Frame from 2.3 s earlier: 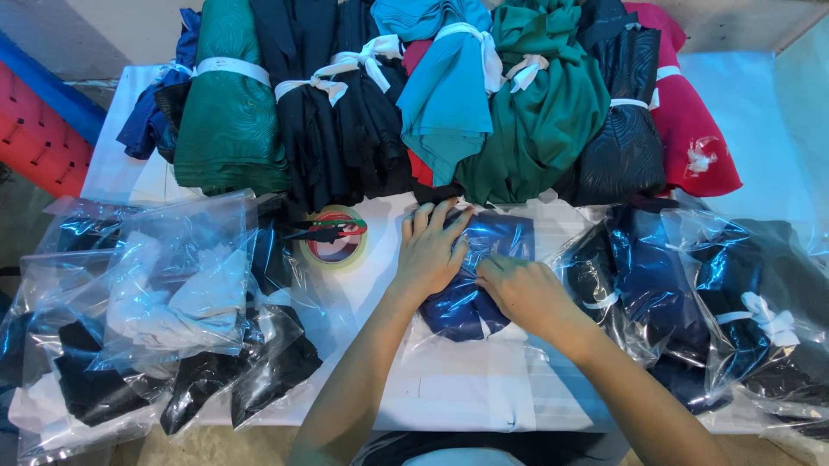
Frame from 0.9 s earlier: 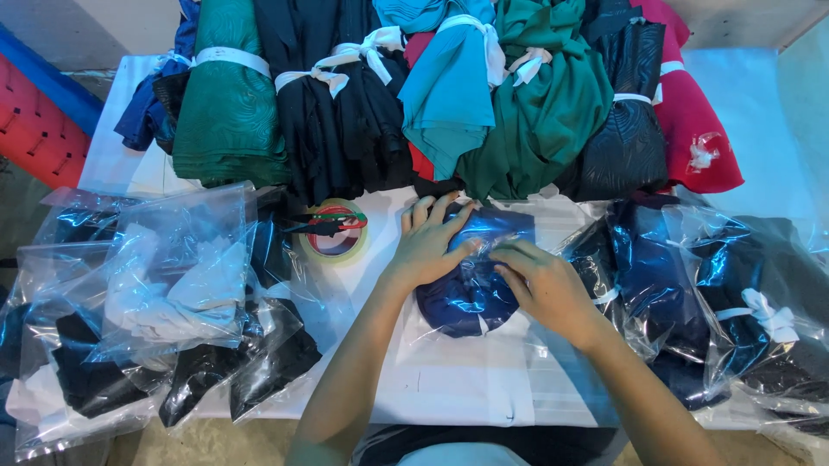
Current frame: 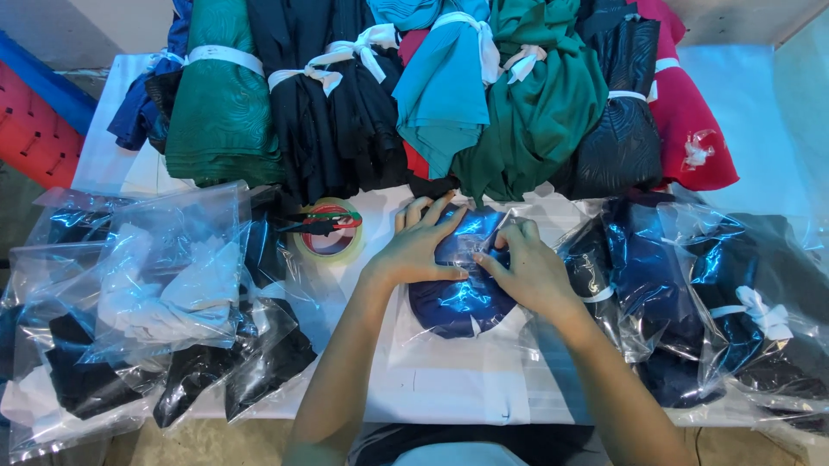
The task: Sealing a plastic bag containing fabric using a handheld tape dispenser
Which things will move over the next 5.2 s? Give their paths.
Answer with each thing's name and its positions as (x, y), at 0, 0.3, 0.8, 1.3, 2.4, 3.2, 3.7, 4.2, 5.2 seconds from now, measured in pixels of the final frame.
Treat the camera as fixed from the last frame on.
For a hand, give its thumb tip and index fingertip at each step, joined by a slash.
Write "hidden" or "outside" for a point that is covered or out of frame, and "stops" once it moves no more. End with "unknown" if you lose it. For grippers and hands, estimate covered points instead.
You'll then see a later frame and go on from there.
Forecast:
clear zip bag with navy fabric: (462, 276) (462, 275) (463, 275) (463, 275) (464, 278) (462, 277) (458, 275) (500, 231) (431, 193)
left hand: (470, 275)/(468, 208) (470, 281)/(468, 208) (464, 237)/(469, 208) (463, 236)/(469, 208) (468, 235)/(466, 208) (440, 225)/(458, 201) (405, 192)/(409, 173) (458, 240)/(460, 223) (421, 184)/(450, 163)
right hand: (477, 259)/(498, 249) (476, 279)/(496, 250) (466, 273)/(499, 246) (464, 277)/(498, 244) (488, 231)/(510, 235) (507, 229)/(520, 229) (533, 220)/(530, 222) (599, 211)/(607, 212) (500, 248)/(522, 217)

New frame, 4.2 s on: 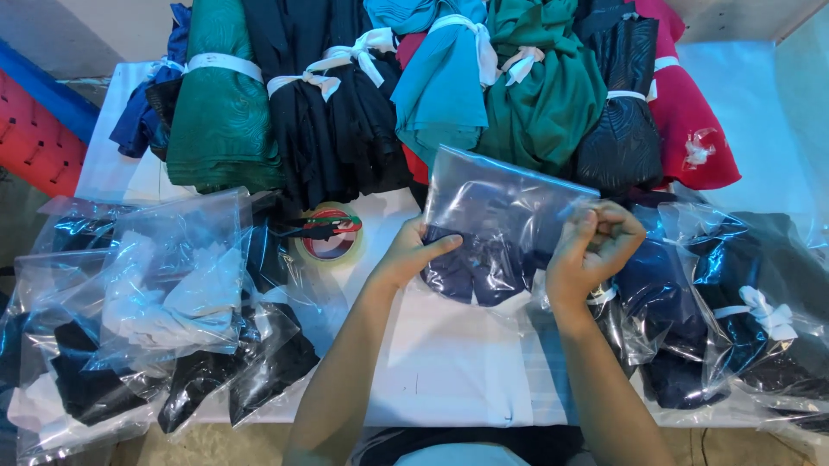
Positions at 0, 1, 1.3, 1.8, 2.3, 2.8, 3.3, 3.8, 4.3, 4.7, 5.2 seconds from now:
clear zip bag with navy fabric: (499, 233) (430, 196) (455, 200) (499, 172) (503, 173) (505, 170) (490, 175) (438, 189) (198, 224) (191, 262) (189, 259)
left hand: (458, 242)/(460, 225) (419, 187)/(448, 166) (409, 179)/(447, 179) (455, 229)/(450, 206) (454, 228)/(448, 203) (411, 202)/(430, 208) (451, 186)/(474, 196) (465, 186)/(493, 188) (482, 201)/(507, 200) (490, 202)/(511, 201) (492, 203)/(511, 200)
right hand: (598, 211)/(606, 213) (499, 250)/(520, 219) (496, 228)/(500, 224) (509, 204)/(526, 212) (493, 221)/(503, 216) (499, 228)/(516, 210) (496, 274)/(520, 225) (469, 238)/(468, 223) (227, 263)/(236, 248) (214, 287)/(239, 303) (228, 279)/(245, 293)

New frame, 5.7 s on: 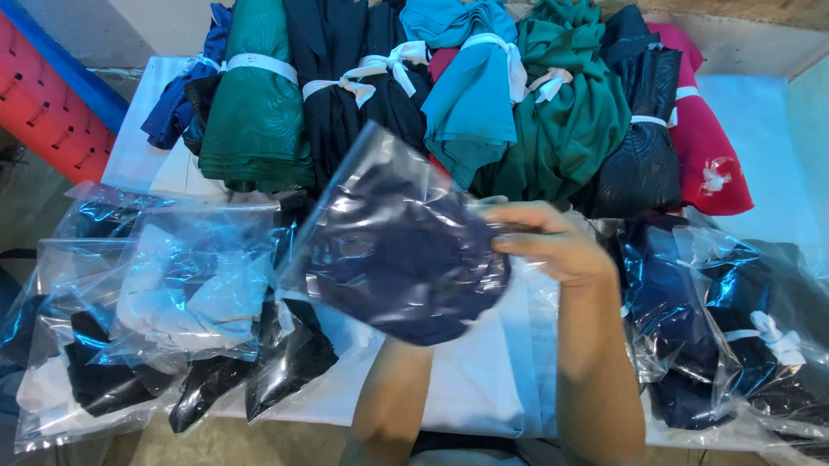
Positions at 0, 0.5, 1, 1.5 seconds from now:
clear zip bag with navy fabric: (399, 243) (500, 279) (292, 232) (240, 260)
left hand: (439, 201)/(473, 212) (477, 252)/(479, 227) (218, 262)/(145, 240) (170, 262)/(97, 256)
right hand: (489, 242)/(468, 215) (551, 197)/(540, 201) (551, 202)/(535, 205) (547, 205)/(534, 206)

